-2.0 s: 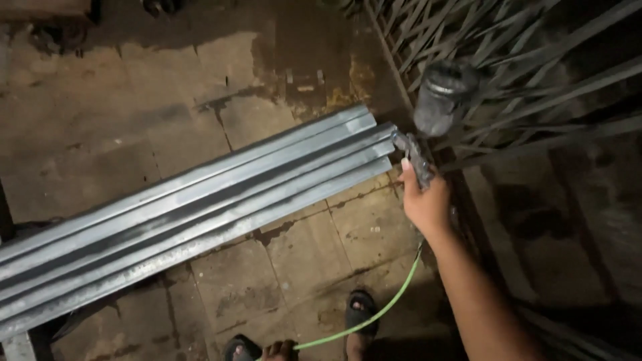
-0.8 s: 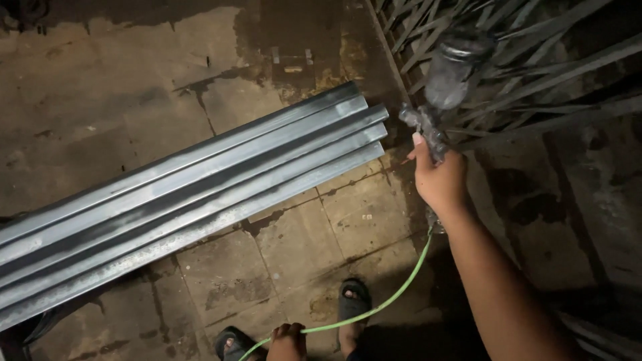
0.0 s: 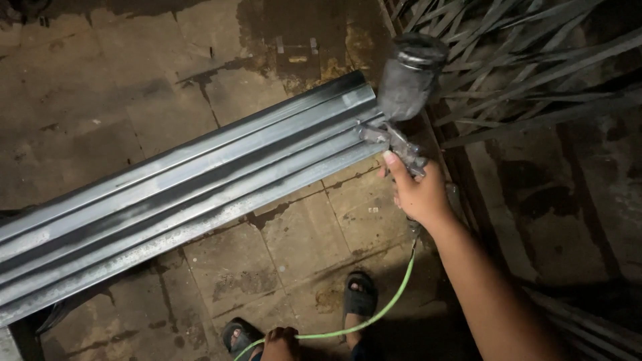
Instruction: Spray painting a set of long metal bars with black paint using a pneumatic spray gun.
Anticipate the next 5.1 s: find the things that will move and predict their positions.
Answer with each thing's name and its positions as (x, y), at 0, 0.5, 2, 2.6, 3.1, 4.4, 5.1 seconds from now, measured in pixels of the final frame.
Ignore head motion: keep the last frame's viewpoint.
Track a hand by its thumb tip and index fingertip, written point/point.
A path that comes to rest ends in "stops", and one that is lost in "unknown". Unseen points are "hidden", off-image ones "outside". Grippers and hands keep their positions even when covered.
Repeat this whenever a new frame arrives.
gray pneumatic spray gun with paint cup: (394, 132) (436, 116) (426, 95) (402, 109) (322, 141) (384, 137) (361, 144)
green air hose: (353, 329) (363, 317) (364, 307) (357, 320) (320, 347) (339, 337) (329, 346)
left hand: (298, 343)/(298, 332) (304, 330)/(305, 323) (308, 324)/(310, 319) (303, 338)/(307, 330) (277, 355)/(282, 346) (284, 350)/(288, 338) (281, 360)/(286, 343)
right hand: (389, 155)/(382, 179) (423, 137)/(415, 156) (412, 112)/(407, 138) (392, 131)/(389, 157) (316, 166)/(320, 189) (375, 161)/(373, 185) (352, 168)/(353, 191)

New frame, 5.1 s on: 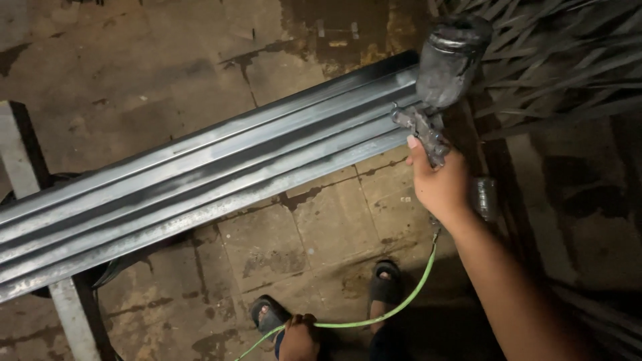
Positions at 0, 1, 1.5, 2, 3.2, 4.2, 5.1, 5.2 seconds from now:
gray pneumatic spray gun with paint cup: (424, 117) (379, 131) (438, 113) (461, 106) (298, 154) (439, 116) (350, 129) (337, 133)
green air hose: (367, 322) (358, 331) (379, 319) (387, 314) (328, 347) (373, 319) (351, 331) (347, 332)
left hand: (311, 336)/(315, 320) (307, 335)/(309, 329) (331, 328)/(322, 321) (325, 322)/(327, 319) (300, 353)/(298, 341) (323, 335)/(323, 322) (309, 335)/(312, 330) (310, 337)/(313, 329)
right hand: (413, 141)/(409, 165) (375, 158)/(373, 178) (427, 136)/(422, 163) (444, 131)/(438, 156) (300, 184)/(297, 192) (423, 139)/(428, 161) (345, 156)/(361, 174) (332, 161)/(347, 179)

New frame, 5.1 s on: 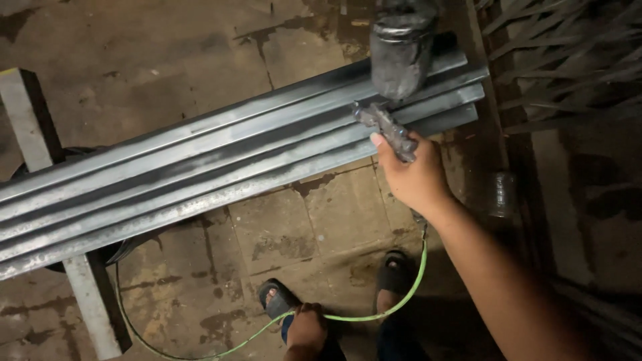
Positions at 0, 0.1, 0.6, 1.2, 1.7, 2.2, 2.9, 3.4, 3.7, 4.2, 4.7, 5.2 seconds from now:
gray pneumatic spray gun with paint cup: (384, 110) (370, 115) (319, 129) (418, 104) (505, 89) (522, 75) (422, 90) (351, 108) (319, 122) (399, 105) (508, 80) (557, 93)
green air hose: (365, 319) (362, 320) (342, 325) (377, 310) (408, 298) (417, 293) (380, 308) (358, 318) (350, 322) (371, 312) (407, 294) (422, 293)
left hand: (318, 319)/(321, 314) (319, 320)/(321, 313) (305, 328)/(310, 324) (333, 318)/(327, 310) (343, 304)/(345, 301) (353, 297)/(355, 292) (331, 316)/(333, 308) (321, 321)/(321, 314) (324, 322)/(319, 313) (326, 317)/(326, 313) (345, 298)/(347, 299) (351, 301)/(353, 300)
right hand: (376, 140)/(391, 160) (362, 144)/(377, 165) (317, 163)/(321, 159) (406, 130)/(414, 159) (484, 112)/(488, 145) (500, 98)/(497, 133) (407, 118)/(415, 141) (345, 140)/(356, 157) (320, 155)/(323, 173) (388, 135)/(395, 157) (487, 100)/(485, 133) (532, 110)/(516, 116)

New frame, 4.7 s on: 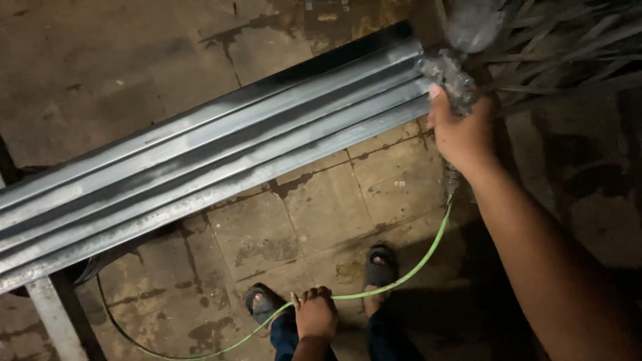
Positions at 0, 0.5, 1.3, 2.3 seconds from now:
gray pneumatic spray gun with paint cup: (454, 66) (504, 76) (409, 106) (307, 143)
green air hose: (379, 291) (395, 289) (360, 323) (336, 332)
left hand: (326, 298)/(328, 299) (333, 300)/(335, 299) (316, 329)/(316, 314) (298, 329)/(301, 322)
right hand: (436, 89)/(438, 123) (481, 96)/(468, 103) (396, 137)/(397, 159) (306, 175)/(316, 194)

